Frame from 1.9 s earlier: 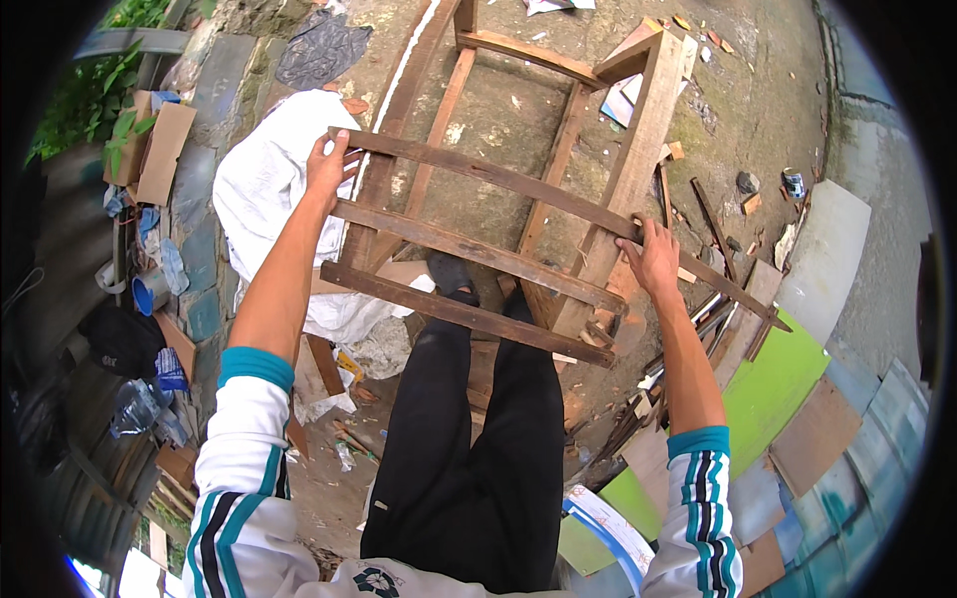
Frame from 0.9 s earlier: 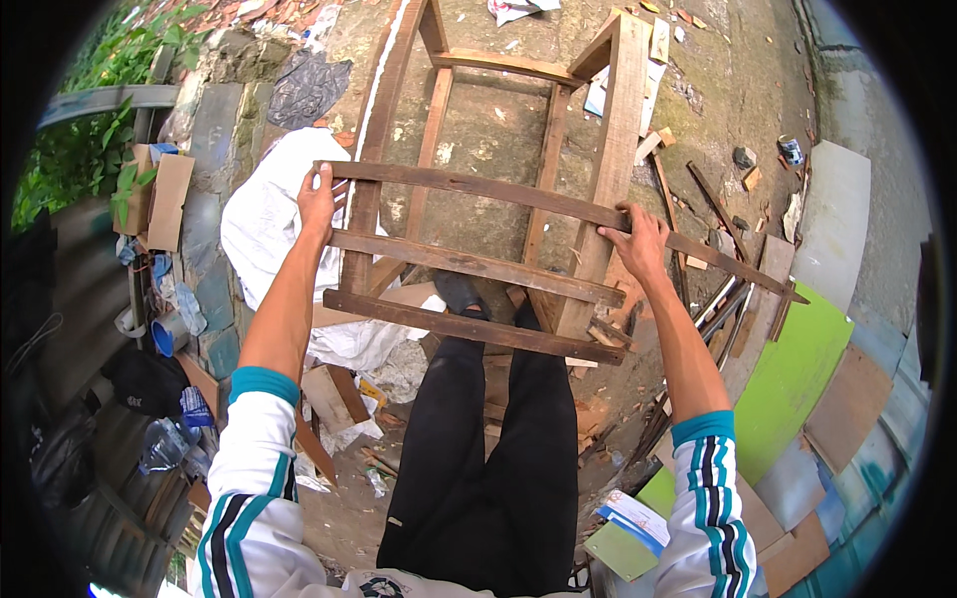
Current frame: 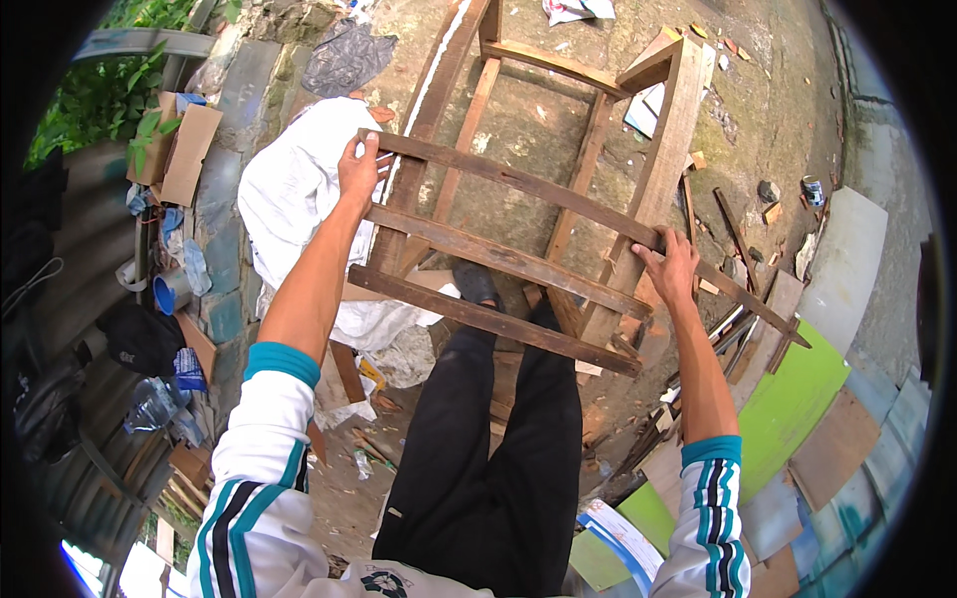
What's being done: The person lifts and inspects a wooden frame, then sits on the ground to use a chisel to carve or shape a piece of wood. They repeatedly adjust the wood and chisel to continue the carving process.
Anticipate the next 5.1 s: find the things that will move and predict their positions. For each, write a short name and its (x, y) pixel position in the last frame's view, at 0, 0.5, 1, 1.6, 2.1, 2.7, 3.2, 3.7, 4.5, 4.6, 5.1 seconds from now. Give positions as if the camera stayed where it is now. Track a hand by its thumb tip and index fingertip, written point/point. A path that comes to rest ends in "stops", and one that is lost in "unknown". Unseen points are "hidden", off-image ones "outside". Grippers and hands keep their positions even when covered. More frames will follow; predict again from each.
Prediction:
long wooden slat with a pointed end: (586, 208) (588, 206) (582, 203) (592, 187) (588, 200) (601, 209) (594, 205) (586, 201) (585, 199) (590, 202) (610, 212)
left hand: (376, 134)/(368, 136) (376, 133)/(367, 138) (372, 126)/(365, 145) (388, 106)/(375, 142) (378, 110)/(360, 135) (447, 143)/(394, 112) (489, 216)/(482, 156) (491, 210)/(486, 155) (490, 209)/(489, 158) (489, 210)/(486, 158) (481, 207)/(482, 156)
right hand: (639, 247)/(658, 229) (630, 235)/(646, 228) (643, 238)/(649, 219) (655, 226)/(678, 210) (651, 243)/(669, 231) stops

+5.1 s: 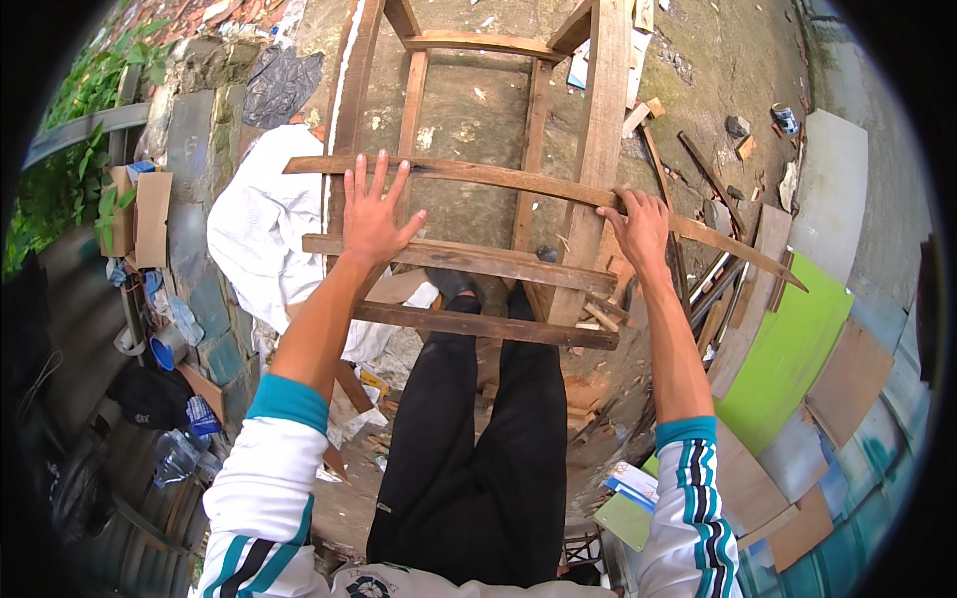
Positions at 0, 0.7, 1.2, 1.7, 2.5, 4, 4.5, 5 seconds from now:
long wooden slat with a pointed end: (553, 187) (585, 193) (600, 197) (597, 196) (591, 182) (547, 179) (515, 169) (524, 168)
left hand: (420, 212)/(408, 163) (407, 212)/(392, 160) (489, 145)/(435, 120) (500, 160)/(441, 135) (517, 160)/(452, 122) (412, 119)/(394, 102) (288, 150)/(299, 153) (302, 147)/(317, 152)
right hand: (602, 210)/(620, 194) (573, 227)/(590, 191) (562, 225)/(572, 185) (562, 228)/(571, 184) (537, 205)/(545, 164) (585, 206)/(570, 176) (586, 194)/(576, 170) (598, 193)/(586, 169)

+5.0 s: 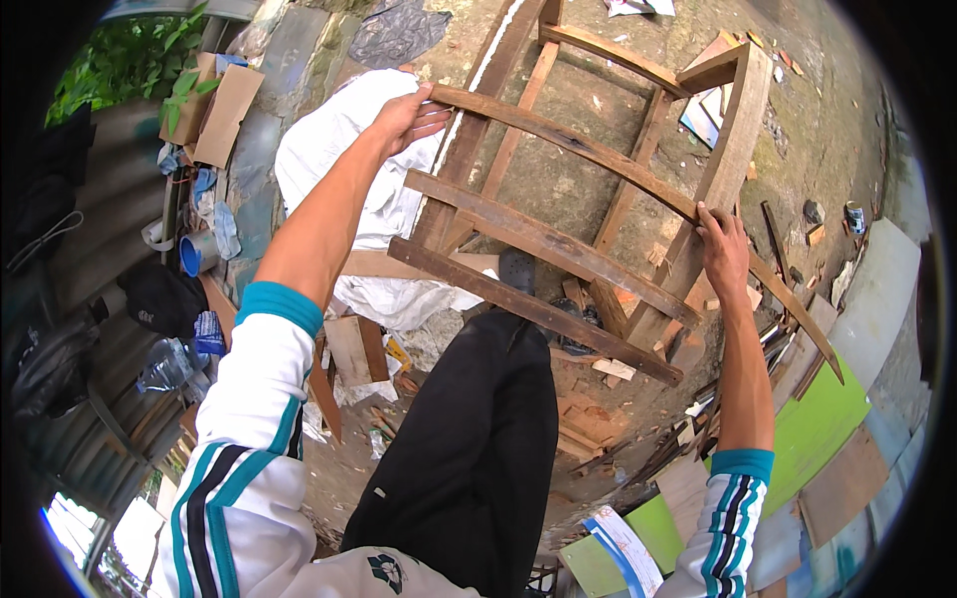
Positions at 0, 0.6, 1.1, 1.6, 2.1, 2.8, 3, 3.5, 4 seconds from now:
long wooden slat with a pointed end: (650, 182) (651, 183) (647, 185) (651, 188) (652, 187) (664, 194) (667, 198) (666, 200) (674, 201)
left hand: (431, 83)/(440, 96) (433, 84)/(441, 101) (428, 88)/(440, 95) (428, 90)/(438, 103) (425, 91)/(434, 104) (419, 88)/(429, 103) (419, 88)/(430, 101) (425, 87)/(418, 97) (614, 128)/(605, 105)
right hand: (705, 230)/(701, 204) (708, 233)/(707, 205) (699, 231)/(706, 207) (698, 232)/(706, 206) (669, 242)/(691, 201) (699, 233)/(688, 199) stops

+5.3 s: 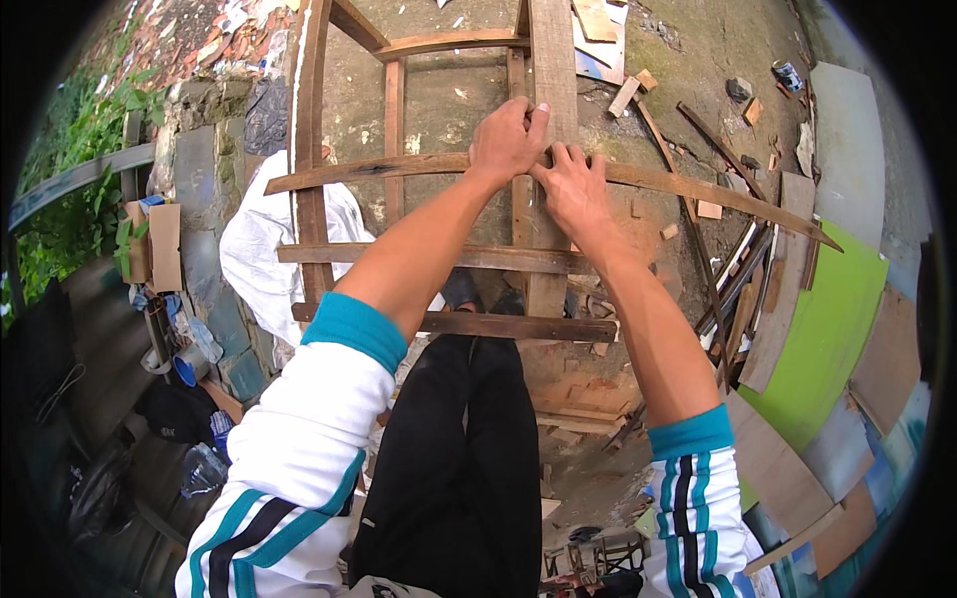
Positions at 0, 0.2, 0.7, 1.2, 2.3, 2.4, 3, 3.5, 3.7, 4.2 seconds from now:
long wooden slat with a pointed end: (546, 164) (554, 163) (579, 165) (580, 167) (586, 165) (587, 165) (593, 274) (525, 435) (507, 450) (537, 442)
left hand: (545, 110)/(527, 121) (556, 129)/(525, 138) (565, 164)/(548, 147) (560, 164)/(552, 146) (562, 173)/(566, 147) (563, 172)/(567, 147) (584, 287)/(580, 256) (498, 445)/(493, 426) (478, 463)/(471, 447) (500, 452)/(488, 442)
right hand: (554, 180)/(532, 172) (558, 176)/(541, 159) (601, 172)/(603, 155) (615, 181)/(623, 159) (615, 184)/(622, 157) (615, 183)/(623, 155) (624, 294)/(637, 268) (507, 445)/(523, 424) (484, 465)/(495, 445) (513, 455)/(524, 437)

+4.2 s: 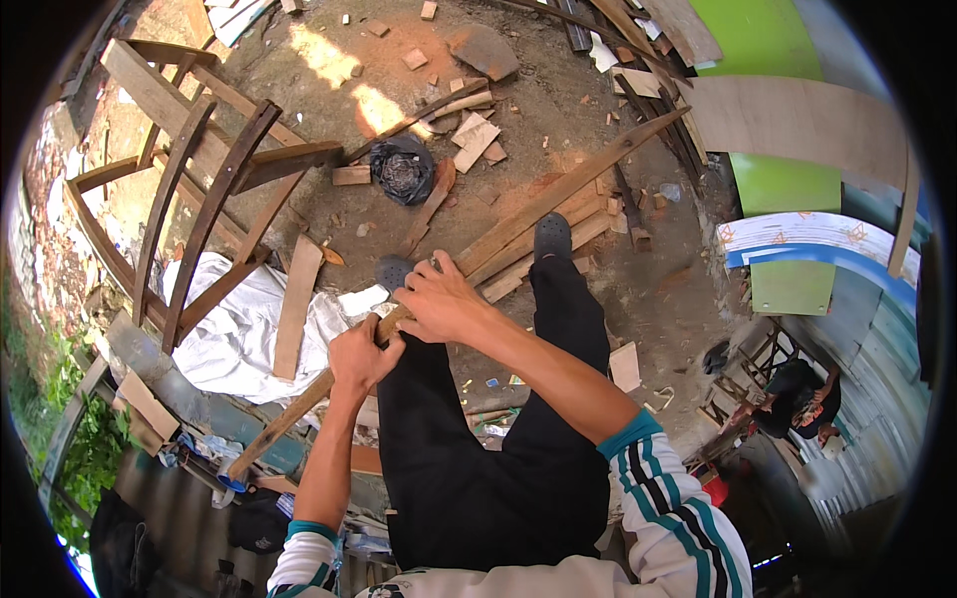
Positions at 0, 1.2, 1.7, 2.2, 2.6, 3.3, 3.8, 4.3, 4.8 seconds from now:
long wooden slat with a pointed end: (434, 287) (469, 246) (542, 261) (548, 260) (536, 247) (575, 298) (600, 320) (572, 247) (558, 240)
hand saw with a wooden handle: (630, 205) (630, 205) (630, 205) (627, 205) (632, 205) (618, 260) (681, 253) (730, 263) (645, 269)
left hand: (395, 332)/(377, 330) (430, 325)/(417, 329) (534, 291)/(518, 295) (534, 283)/(532, 298) (525, 273)/(512, 283) (563, 307)/(552, 316) (581, 335)/(576, 338) (563, 265)/(544, 263) (554, 252)/(537, 247)
right hand: (405, 323)/(405, 292) (556, 278)/(558, 268) (634, 248)/(636, 242) (639, 249)/(639, 236) (638, 244)/(643, 230) (634, 262)/(627, 261) (696, 274)/(687, 262) (712, 286)/(706, 275) (636, 287)/(634, 281)

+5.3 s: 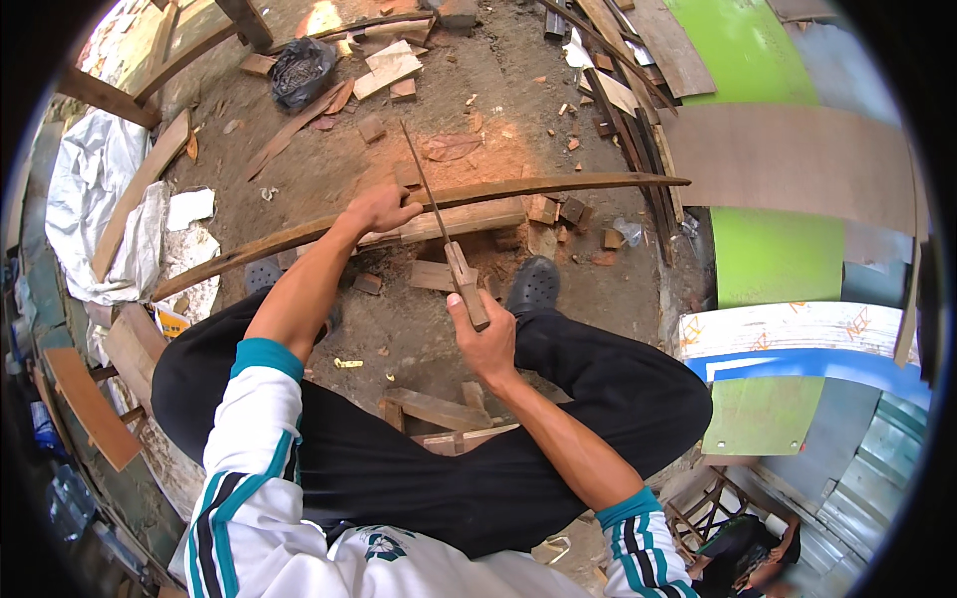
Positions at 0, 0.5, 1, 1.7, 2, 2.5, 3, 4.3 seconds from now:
long wooden slat with a pointed end: (431, 200) (425, 180) (442, 178) (445, 194) (440, 204) (445, 215) stops
hand saw with a wooden handle: (444, 232) (433, 245) (442, 221) (537, 193) (558, 181) (533, 186) (555, 187) (544, 175)
left hand: (417, 207)/(401, 205) (405, 186)/(387, 195) (414, 185)/(396, 191) (421, 223)/(405, 206) (431, 231)/(407, 215) (437, 235)/(427, 205) (437, 245)/(443, 199) (411, 253)/(436, 199)
right hand: (455, 296)/(459, 306) (445, 311)/(455, 319) (451, 285)/(458, 301) (539, 259)/(541, 274) (552, 233)/(557, 244) (532, 239)/(542, 258) (548, 235)/(554, 252) (534, 222)/(544, 237)

